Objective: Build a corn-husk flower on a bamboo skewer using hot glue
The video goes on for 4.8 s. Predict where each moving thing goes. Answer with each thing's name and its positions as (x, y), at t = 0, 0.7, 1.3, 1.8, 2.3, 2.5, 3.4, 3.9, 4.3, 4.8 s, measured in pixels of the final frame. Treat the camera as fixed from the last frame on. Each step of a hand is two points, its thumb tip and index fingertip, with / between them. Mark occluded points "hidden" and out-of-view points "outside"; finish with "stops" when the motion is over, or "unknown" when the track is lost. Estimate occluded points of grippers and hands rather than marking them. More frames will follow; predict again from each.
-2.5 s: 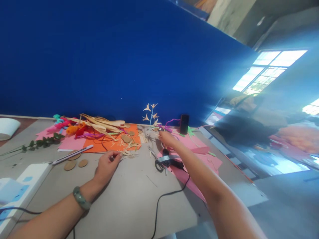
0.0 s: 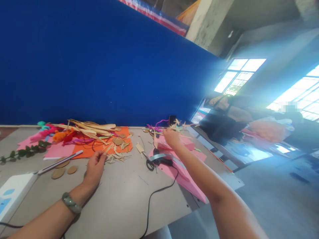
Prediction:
corn-husk flower sprig on a green stem: (175, 127) (186, 141) stops
small corn-husk blossom: (104, 155) (104, 156) (105, 156) (111, 157) (118, 161) (116, 163) stops
left hand: (107, 152)/(106, 155) (109, 153)/(107, 155) (109, 153)/(108, 155) (112, 155)/(111, 156) (116, 159)/(116, 161) (118, 160)/(115, 165) (119, 162)/(118, 165) stops
right hand: (167, 134)/(165, 133) (174, 144)/(174, 143) (150, 143)/(149, 141) (118, 158)/(112, 160) (121, 160)/(120, 159) (118, 162)/(120, 164) (121, 158)/(123, 164) (121, 159)/(124, 164) (120, 161)/(124, 164) (119, 161)/(122, 167)

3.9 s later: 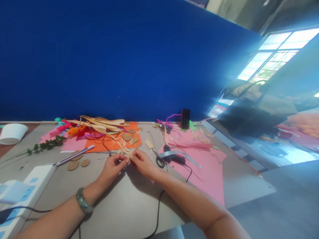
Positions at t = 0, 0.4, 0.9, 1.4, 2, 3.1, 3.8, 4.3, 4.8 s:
bamboo skewer: (138, 164) (136, 164) (136, 166) (137, 167) (137, 166) (137, 165) (143, 160) (138, 165) (142, 160)
right hand: (130, 156)/(133, 161) (128, 157)/(133, 161) (128, 157)/(131, 163) (128, 157)/(131, 163) (128, 156)/(131, 163) (127, 157)/(130, 162) (135, 145)/(138, 153) (128, 155)/(131, 162) (133, 150)/(137, 155)

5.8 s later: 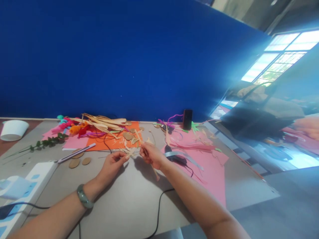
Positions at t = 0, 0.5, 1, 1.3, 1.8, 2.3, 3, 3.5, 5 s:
bamboo skewer: (147, 155) (139, 164) (141, 164) (139, 165) (141, 164) (146, 159) (143, 160) stops
right hand: (139, 143)/(141, 152) (130, 154)/(136, 165) (129, 154)/(135, 163) (130, 154)/(136, 165) (130, 153)/(135, 163) (137, 144)/(143, 154) (131, 156)/(136, 157) stops

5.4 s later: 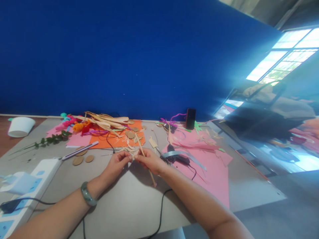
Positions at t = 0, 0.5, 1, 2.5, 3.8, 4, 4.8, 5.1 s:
bamboo skewer: (146, 159) (146, 159) (145, 159) (141, 163) (145, 166) stops
right hand: (134, 156)/(138, 157) (135, 154)/(138, 156) (134, 153)/(138, 155) (132, 155)/(137, 160) (133, 153)/(139, 158) (133, 153)/(140, 158) (129, 158)/(134, 163) (131, 155)/(133, 162)

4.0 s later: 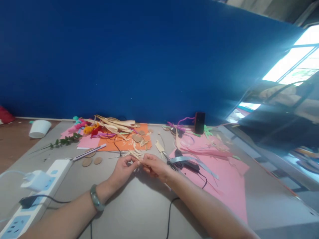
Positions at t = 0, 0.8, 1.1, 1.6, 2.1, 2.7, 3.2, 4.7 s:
right hand: (139, 157)/(147, 162) (135, 162)/(140, 167) (137, 159)/(140, 166) (138, 157)/(141, 168) (144, 150)/(149, 160) (139, 159)/(139, 165) (139, 157)/(141, 167) (139, 155)/(143, 165)

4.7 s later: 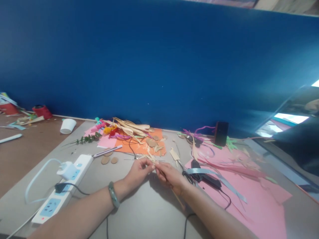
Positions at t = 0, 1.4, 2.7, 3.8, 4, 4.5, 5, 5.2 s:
bamboo skewer: (166, 181) (166, 180) (166, 180) (175, 174) (169, 183) (193, 156) hidden hidden
small corn-husk blossom: (154, 167) (153, 169) (154, 171) (153, 166) (154, 166) (150, 167) (145, 162) (144, 160)
left hand: (156, 166)/(153, 170) (156, 166)/(152, 170) (155, 168)/(153, 171) (154, 165)/(152, 169) (155, 165)/(153, 169) (153, 165)/(150, 168) (147, 160)/(146, 161) (146, 158)/(145, 159)
right hand: (155, 160)/(159, 172) (155, 164)/(158, 176) (155, 163)/(161, 177) (164, 153)/(168, 168) (156, 161)/(160, 174) (184, 143)/(185, 154) (205, 161)/(205, 161) (181, 160)/(185, 160)

